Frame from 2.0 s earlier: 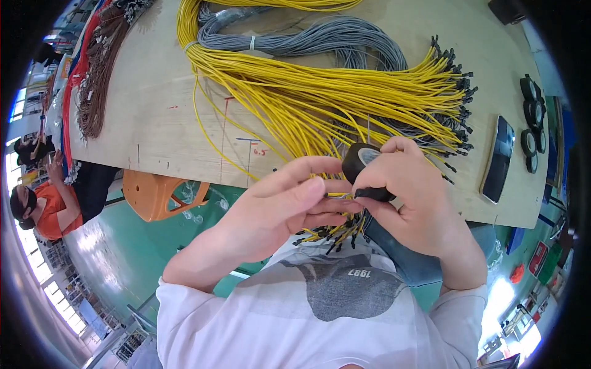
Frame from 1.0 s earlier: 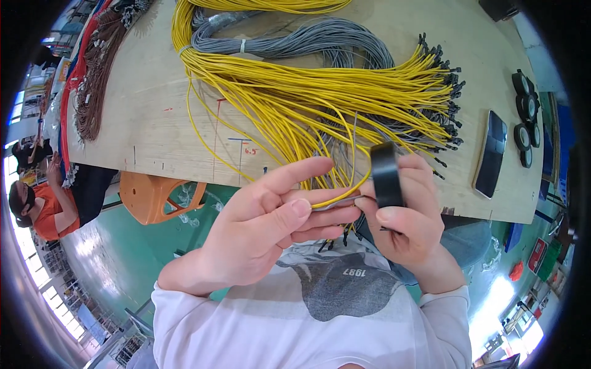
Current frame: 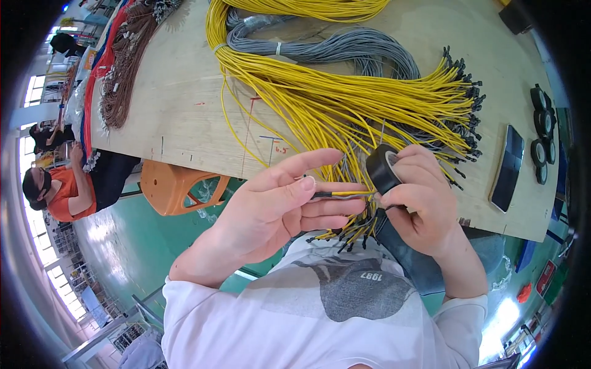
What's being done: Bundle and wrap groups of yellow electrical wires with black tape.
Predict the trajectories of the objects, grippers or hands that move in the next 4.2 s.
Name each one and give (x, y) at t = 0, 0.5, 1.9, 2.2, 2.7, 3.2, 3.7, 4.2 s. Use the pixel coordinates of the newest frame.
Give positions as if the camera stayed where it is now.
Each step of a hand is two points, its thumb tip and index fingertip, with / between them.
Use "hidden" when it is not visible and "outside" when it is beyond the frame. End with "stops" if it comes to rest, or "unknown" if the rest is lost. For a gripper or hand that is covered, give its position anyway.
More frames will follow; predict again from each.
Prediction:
black tape roll: (384, 171) (384, 176) (392, 179) (385, 175) (386, 174) (386, 179) (378, 178) (363, 177)
yellow and gray wire pair: (358, 194) (355, 198) (362, 205) (360, 203) (361, 202) (359, 205) (354, 202) (344, 202)
left hand: (315, 177)/(336, 157) (333, 199)/(350, 168) (319, 212)/(345, 174) stops
right hand: (387, 204)/(386, 196) (384, 221)/(383, 204) (379, 222)/(387, 212) (377, 215)/(383, 208) (381, 208)/(387, 200) (377, 218)/(385, 208) (374, 208)/(381, 200) (365, 215)/(365, 202)

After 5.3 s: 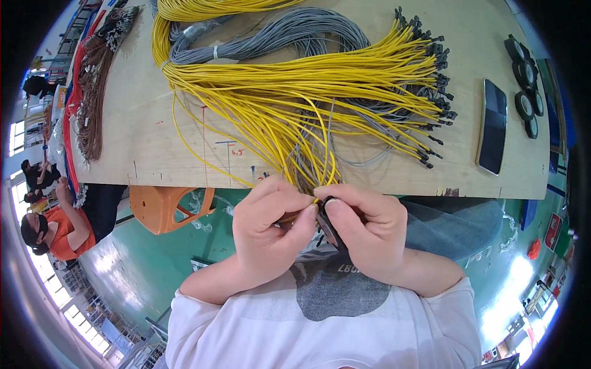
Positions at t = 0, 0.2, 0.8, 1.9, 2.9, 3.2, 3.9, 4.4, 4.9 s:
black tape roll: (331, 223) (332, 222) (315, 223) (315, 209) (374, 222) (371, 211) (454, 213) (439, 154) (462, 159)
yellow and gray wire pair: (315, 200) (315, 200) (305, 198) (303, 202) (338, 175) (347, 169) (304, 167) (337, 181) hidden
left hand: (311, 209)/(309, 207) (313, 211)/(314, 206) (295, 205)/(285, 213) (298, 216)/(292, 203) (344, 222)/(366, 190) (349, 195)/(356, 192) (290, 207)/(296, 205) (318, 207)/(324, 182) (360, 195)/(387, 177)
right hand: (330, 207)/(319, 195) (332, 201)/(317, 186) (322, 200)/(326, 198) (317, 201)/(321, 193) (397, 226)/(397, 186) (355, 216)/(350, 180) (449, 200)/(445, 210) (427, 165)/(430, 156) (448, 170)/(458, 149)

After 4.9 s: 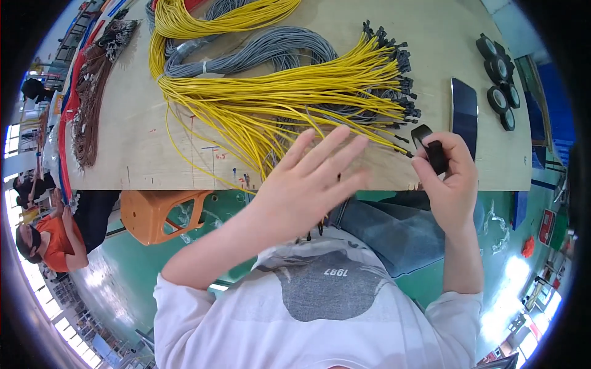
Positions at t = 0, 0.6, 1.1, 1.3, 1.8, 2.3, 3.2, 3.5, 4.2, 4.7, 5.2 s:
black tape roll: (430, 150) (434, 151) (330, 145) (323, 151) (317, 150) (323, 151) (337, 194) (318, 206) (294, 189) (278, 175) (265, 170)
yellow and gray wire pair: (392, 146) (386, 156) (312, 171) (303, 177) (300, 177) (301, 182) (303, 179) (306, 184) (290, 177) (282, 171) (285, 191)
left hand: (334, 193)/(358, 174) (272, 292)/(327, 247) (302, 177)/(311, 164) (265, 167)/(297, 160) (288, 183)/(300, 154) (273, 185)/(288, 157) (295, 187)/(294, 185) (301, 193)/(302, 189) (282, 190)/(277, 195) (273, 182)/(270, 177) (281, 203)/(277, 193)
right hand: (417, 163)/(425, 141) (415, 170)/(423, 163) (324, 172)/(323, 149) (322, 178)/(316, 162) (319, 180)/(310, 168) (326, 178)/(320, 166) (344, 201)/(335, 189) (315, 189)/(309, 176) (303, 182)/(292, 167) (295, 177)/(296, 170) (271, 167)/(275, 150)

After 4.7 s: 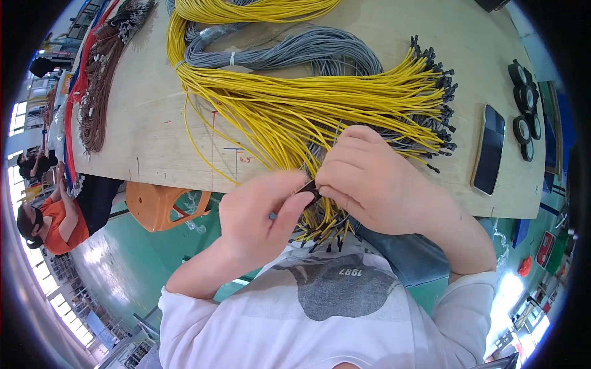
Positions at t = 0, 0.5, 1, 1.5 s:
black tape roll: (311, 191) (298, 185) (373, 237) (390, 214)
yellow and gray wire pair: (315, 187) (316, 207) (365, 193) (361, 192)
left hand: (304, 196)/(302, 192) (310, 218)/(308, 210) (350, 231)/(370, 208) (371, 205)/(368, 210)
right hand: (328, 195)/(331, 188) (307, 185)/(310, 164) (389, 257)/(386, 219) (381, 217)/(373, 199)

